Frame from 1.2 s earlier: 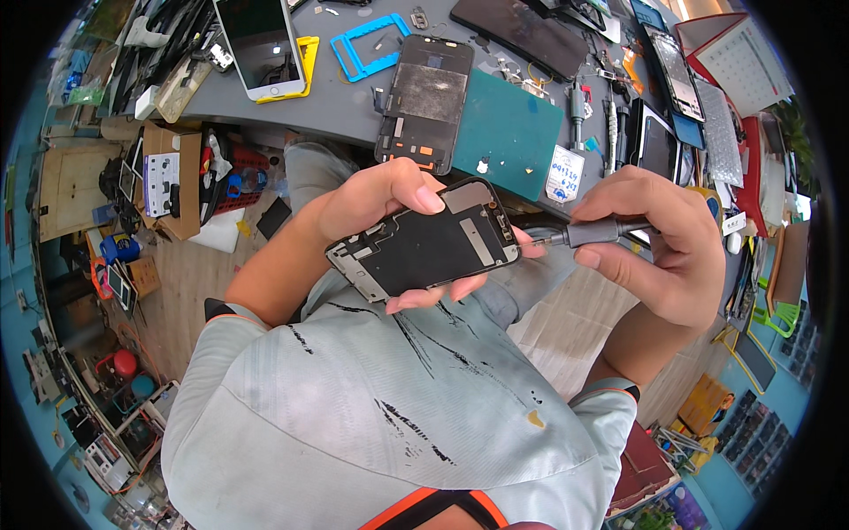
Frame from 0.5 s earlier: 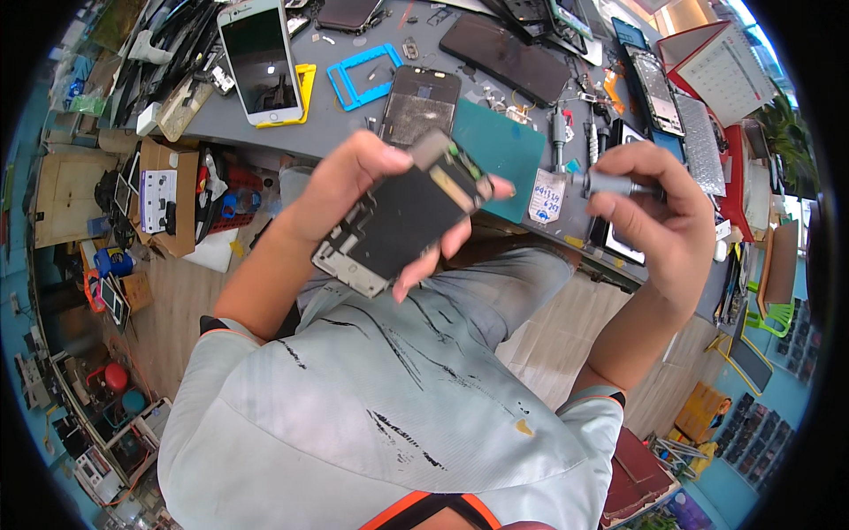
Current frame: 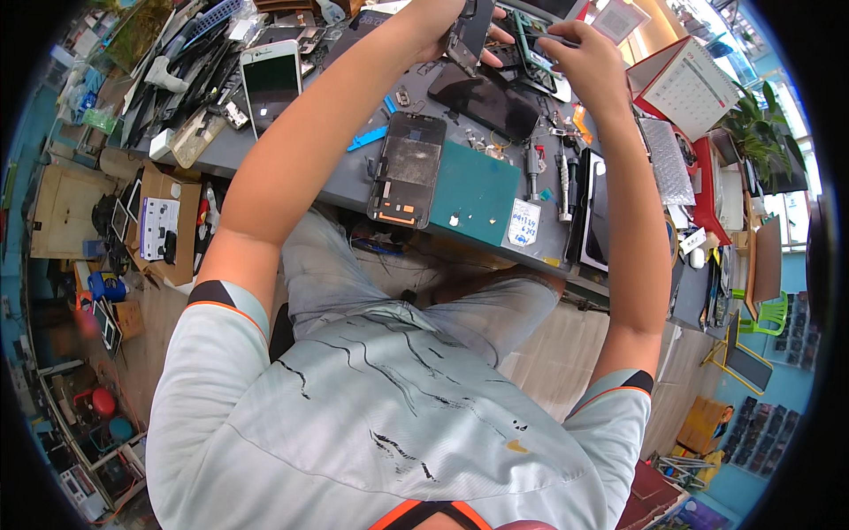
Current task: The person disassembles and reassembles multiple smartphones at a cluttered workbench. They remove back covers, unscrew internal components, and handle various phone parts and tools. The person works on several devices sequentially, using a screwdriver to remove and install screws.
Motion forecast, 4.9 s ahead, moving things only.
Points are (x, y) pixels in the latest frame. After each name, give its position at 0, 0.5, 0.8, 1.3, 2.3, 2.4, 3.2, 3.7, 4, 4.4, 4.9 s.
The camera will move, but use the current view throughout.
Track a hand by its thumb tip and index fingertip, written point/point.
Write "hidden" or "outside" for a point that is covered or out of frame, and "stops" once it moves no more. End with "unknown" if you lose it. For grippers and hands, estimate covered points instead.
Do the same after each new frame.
black phone screen assembly: (468, 33) (475, 25) (481, 24) (482, 24) (444, 253) (436, 269) (426, 283) stops
gray precision screwdriver: (557, 38) (532, 21) (534, 23) (536, 22) (620, 207) (597, 226) (579, 234) (576, 231) (579, 232) (576, 233) (583, 239)
left hand: outside/(504, 6) outside/(497, 2) outside/(499, 8) outside/(498, 9) (485, 183)/(539, 230) (478, 206)/(529, 253) (479, 232)/(519, 290) (475, 222)/(523, 284) (478, 225)/(522, 291) stops
right hand: (543, 41)/(551, 33) (518, 23)/(528, 18) (519, 25)/(528, 19) (520, 25)/(528, 20) (624, 220)/(639, 182) (605, 240)/(620, 206) (581, 249)/(598, 216) (579, 243)/(594, 210) (583, 244)/(597, 211) (581, 243)/(594, 211) (569, 261)/(586, 219)

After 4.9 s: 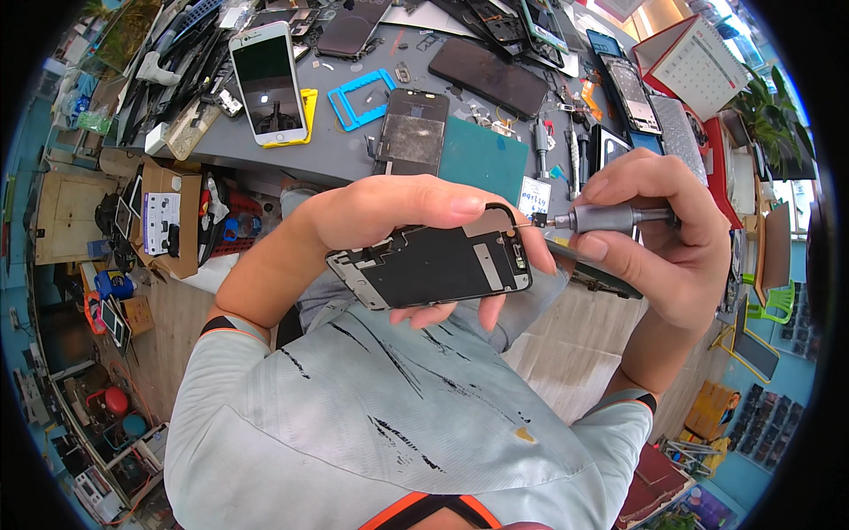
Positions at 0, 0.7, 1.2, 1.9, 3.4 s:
black phone screen assembly: (430, 261) (434, 255) (434, 246) (435, 234) (496, 10)
gray precision screwdriver: (601, 219) (601, 206) (593, 197) (598, 178) outside
left hand: (493, 202)/(530, 275) (493, 198)/(531, 271) (489, 183)/(531, 260) (483, 158)/(532, 230) outside
right hand: (587, 242)/(603, 197) (588, 239)/(590, 171) (584, 210)/(585, 162) (592, 198)/(594, 145) outside

